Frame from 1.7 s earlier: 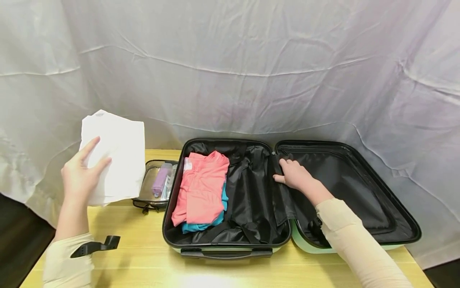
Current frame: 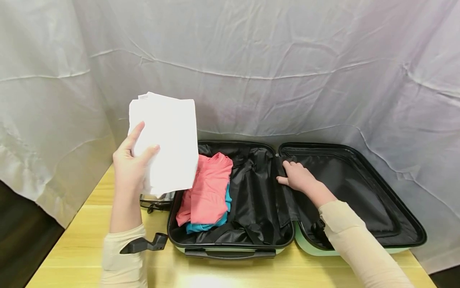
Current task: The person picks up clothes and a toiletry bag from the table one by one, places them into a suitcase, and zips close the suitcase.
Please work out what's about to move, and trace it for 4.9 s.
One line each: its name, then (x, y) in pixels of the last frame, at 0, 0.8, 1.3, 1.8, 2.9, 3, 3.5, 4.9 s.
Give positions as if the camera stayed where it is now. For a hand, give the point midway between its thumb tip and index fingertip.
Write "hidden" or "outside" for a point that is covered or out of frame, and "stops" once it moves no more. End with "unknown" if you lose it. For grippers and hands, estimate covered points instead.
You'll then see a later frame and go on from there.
folded white garment: (165, 144) (190, 159) (203, 170) (208, 178) (210, 186) stops
left hand: (152, 136) (178, 147) (191, 156) (198, 162) (205, 172) (205, 173) (212, 177) (215, 181)

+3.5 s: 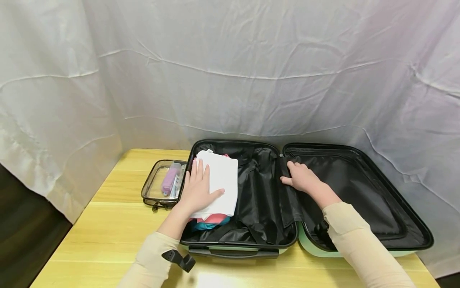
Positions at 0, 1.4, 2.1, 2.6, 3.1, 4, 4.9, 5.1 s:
left hand: (216, 177) (219, 181) (201, 163) (176, 158) (159, 158) (158, 167) (163, 167) (163, 168)

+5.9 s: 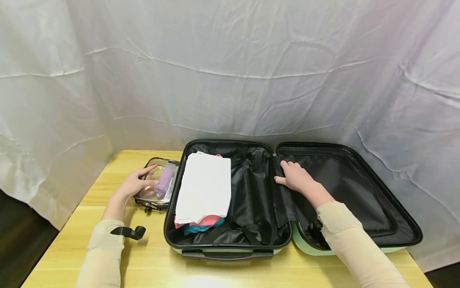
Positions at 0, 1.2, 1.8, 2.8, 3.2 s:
clear toiletry bag: (157, 182) (155, 172) (149, 158) (167, 148) (178, 145)
left hand: (159, 174) (148, 162) (139, 149) (158, 137) (167, 135)

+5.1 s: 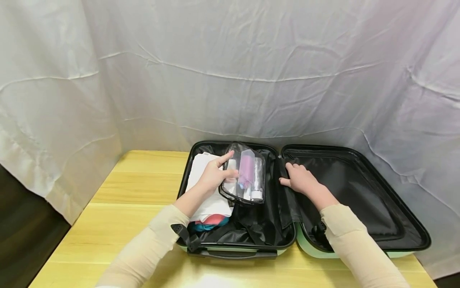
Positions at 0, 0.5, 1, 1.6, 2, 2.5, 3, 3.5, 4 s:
clear toiletry bag: (242, 174) (244, 179) (245, 184) (251, 190) (256, 193) stops
left hand: (237, 161) (239, 166) (240, 170) (244, 177) (244, 182) (242, 185) (241, 189) (242, 185) (234, 175)

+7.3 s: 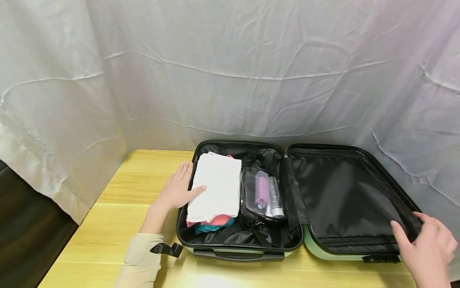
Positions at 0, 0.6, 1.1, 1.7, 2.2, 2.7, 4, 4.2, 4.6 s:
mint green suitcase lid: (360, 199) (361, 198) (360, 200) (361, 199) (370, 191) (375, 184) (362, 170) (356, 166) hidden
right hand: (411, 217) (431, 244) (426, 245) (431, 240) (452, 223) outside (416, 164) (395, 157) unknown

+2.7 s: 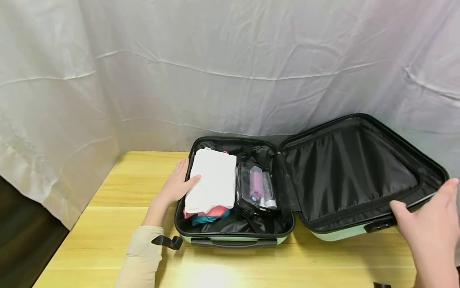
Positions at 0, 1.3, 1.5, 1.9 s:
mint green suitcase lid: (357, 174) (344, 156) (339, 152) hidden
right hand: (431, 192) (387, 148) (370, 142) unknown

